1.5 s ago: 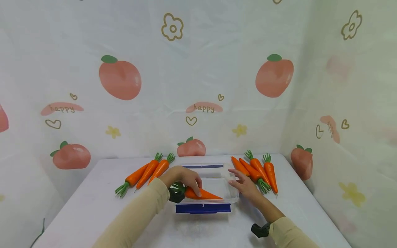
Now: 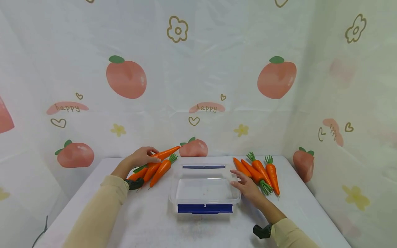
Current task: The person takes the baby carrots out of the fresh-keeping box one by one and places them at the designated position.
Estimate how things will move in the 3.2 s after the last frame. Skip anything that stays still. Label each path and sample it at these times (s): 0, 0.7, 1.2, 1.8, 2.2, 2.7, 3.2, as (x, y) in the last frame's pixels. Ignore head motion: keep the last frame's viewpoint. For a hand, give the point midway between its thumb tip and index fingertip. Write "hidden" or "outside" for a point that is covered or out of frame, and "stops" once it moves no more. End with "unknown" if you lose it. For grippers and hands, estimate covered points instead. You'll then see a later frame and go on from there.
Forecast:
orange toy carrot: (159, 156) (139, 160) (132, 164) (129, 170) (129, 171) (130, 173) (131, 174)
left hand: (157, 159) (134, 164) (124, 169) (121, 176) stops

